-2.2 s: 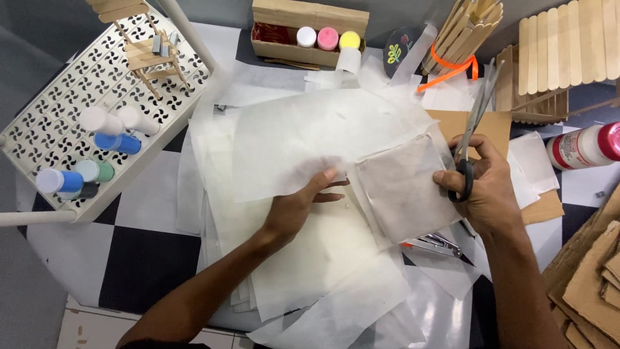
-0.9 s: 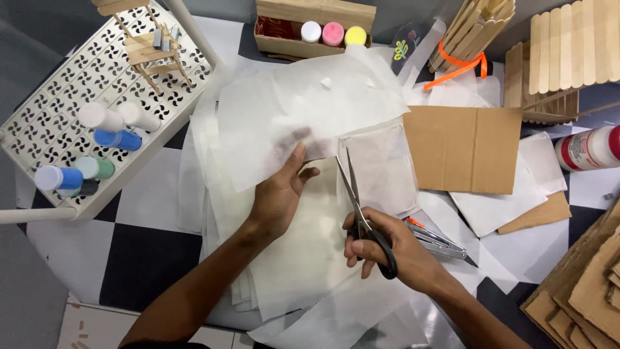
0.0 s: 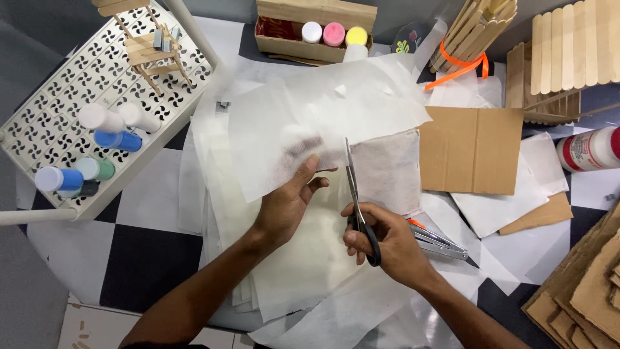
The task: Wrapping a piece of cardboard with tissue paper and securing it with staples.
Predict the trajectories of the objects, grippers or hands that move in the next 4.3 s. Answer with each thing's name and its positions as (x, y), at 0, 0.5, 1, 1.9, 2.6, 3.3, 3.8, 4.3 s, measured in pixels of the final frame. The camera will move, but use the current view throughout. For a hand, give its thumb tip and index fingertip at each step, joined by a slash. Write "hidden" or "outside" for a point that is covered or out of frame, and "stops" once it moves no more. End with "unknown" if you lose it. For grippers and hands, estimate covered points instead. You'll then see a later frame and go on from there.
black-handled scissors: (358, 211) (359, 211) (359, 208) (358, 207) (358, 209) (376, 188) (346, 195) (346, 194)
large white tissue paper sheet: (325, 116) (327, 119) (332, 121) (330, 116) (319, 112) (300, 115) stops
left hand: (316, 159)/(320, 146) (315, 160)/(321, 143) (320, 162)/(325, 146) (318, 161)/(322, 141) (308, 155)/(316, 142) (288, 155)/(300, 144) (290, 149)/(296, 136) (288, 150)/(293, 137)
right hand: (344, 234)/(343, 218) (349, 234)/(344, 219) (348, 232)/(345, 216) (348, 234)/(343, 217) (353, 232)/(343, 217) (379, 208)/(385, 168) (356, 222)/(349, 178) (355, 221)/(348, 178)

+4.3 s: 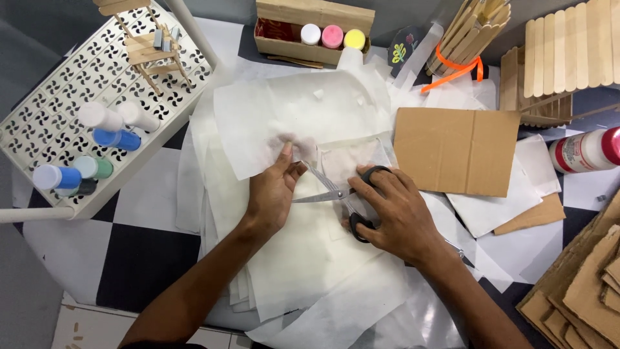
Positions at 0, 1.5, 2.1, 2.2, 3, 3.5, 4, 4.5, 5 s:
black-handled scissors: (344, 195) (450, 154) stops
tissue-covered cardboard square: (353, 174) (369, 189) (353, 178) (353, 177) (356, 185) (358, 181) (362, 221) (360, 206) (382, 180)
small white tissue paper piece: hidden (361, 191) (349, 175) (349, 175) (354, 182) (356, 175) (363, 217) (361, 204) (322, 181)
left hand: (286, 151)/(291, 138) (341, 174)/(314, 141) (311, 155)/(294, 131) (313, 156)/(296, 131) (321, 160)/(306, 134) (345, 176)/(338, 163) (345, 200)/(347, 191) (341, 182)/(338, 184) (318, 148)/(326, 169)
right hand: (353, 222)/(346, 179) (456, 181)/(471, 156) (427, 181)/(434, 154) (410, 192)/(403, 163) (378, 207)/(377, 191) (385, 198)/(380, 182) (387, 218)/(377, 202) (386, 211)/(395, 167) (412, 183)/(419, 163)

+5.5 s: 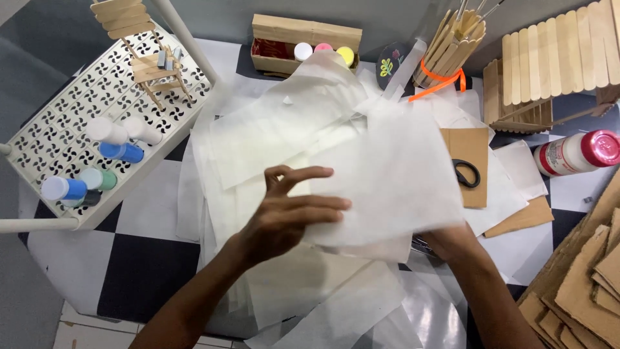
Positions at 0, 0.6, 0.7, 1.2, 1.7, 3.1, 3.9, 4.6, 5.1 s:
tissue-covered cardboard square: (380, 228) (386, 208) (383, 209) (366, 200) (337, 191) (359, 203) (367, 205) (362, 203) (362, 205)
small white tissue paper piece: (386, 179) (381, 208) (378, 210) (369, 202) (406, 171) (358, 209) (367, 207) (361, 204) (361, 205)
left hand: (312, 223)/(343, 221) (306, 198)/(307, 135) (320, 179)/(307, 141) (341, 193)/(328, 185) (332, 187)/(320, 174) (335, 188)/(334, 182) (330, 190)/(332, 187) (324, 188)/(327, 185) (329, 189)/(334, 185)
right hand: (398, 191)/(390, 181) (427, 177)/(411, 166) (422, 177)/(406, 166) (394, 186)/(395, 179) (453, 163)/(447, 161) (406, 191)/(408, 173) (413, 189)/(427, 163) (402, 188)/(409, 174) (404, 194)/(408, 187)

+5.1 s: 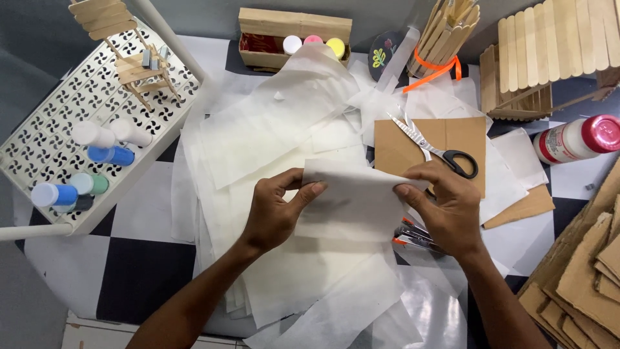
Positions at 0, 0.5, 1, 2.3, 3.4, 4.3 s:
tissue-covered cardboard square: (355, 202) (356, 202) (359, 207) (356, 173) (373, 170) (374, 160)
small white tissue paper piece: (354, 202) (355, 203) (358, 209) (356, 170) (373, 167) (375, 159)
left hand: (320, 187)/(325, 182) (318, 185)/(301, 139) (318, 193)/(324, 179) (305, 181)/(306, 180) (328, 189)/(328, 191) (326, 186)/(328, 183)
right hand: (398, 189)/(402, 181) (402, 190)/(404, 180) (403, 191)/(404, 180) (391, 201)/(401, 153) (410, 177)/(421, 175) (402, 187)/(411, 170)

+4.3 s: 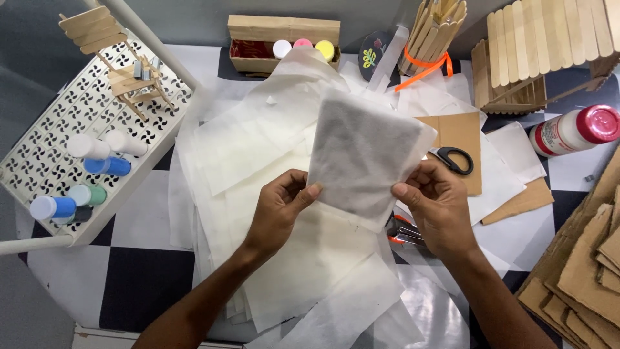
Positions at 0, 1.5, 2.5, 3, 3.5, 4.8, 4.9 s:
tissue-covered cardboard square: (365, 159) (357, 177) (357, 187) (362, 194) (360, 194) (360, 201) (361, 201)
small white tissue paper piece: (366, 158) (357, 175) (357, 186) (362, 192) stops
left hand: (318, 187)/(320, 184) (337, 219)/(339, 213) (349, 225)/(351, 210) (340, 222)/(342, 204) (322, 205)/(328, 203) stops
right hand: (394, 185)/(403, 168) (400, 174)/(404, 164) (392, 185)/(398, 175) (398, 194)/(403, 184) (396, 199)/(400, 191) (395, 207)/(390, 189) (395, 207)/(389, 187)

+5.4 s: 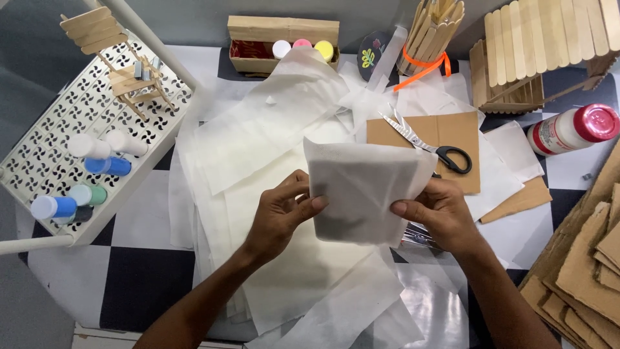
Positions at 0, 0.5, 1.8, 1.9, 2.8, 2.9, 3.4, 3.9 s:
tissue-covered cardboard square: (361, 200) (363, 197) (362, 193) (363, 191) (362, 191) (362, 191) (361, 192) (356, 187)
left hand: (322, 201)/(332, 192) (321, 200)/(317, 188) (329, 209)/(324, 187) (328, 205)/(324, 185) (331, 213)/(329, 193) (331, 213)/(329, 196) (333, 215)/(334, 197) (331, 210)/(331, 194)
right hand: (395, 207)/(389, 188) (394, 204)/(388, 187) (397, 197)/(395, 184) (396, 194)/(394, 181) (396, 192)/(397, 182) (397, 191)/(397, 182) (398, 190)/(398, 185) (398, 185)/(416, 149)

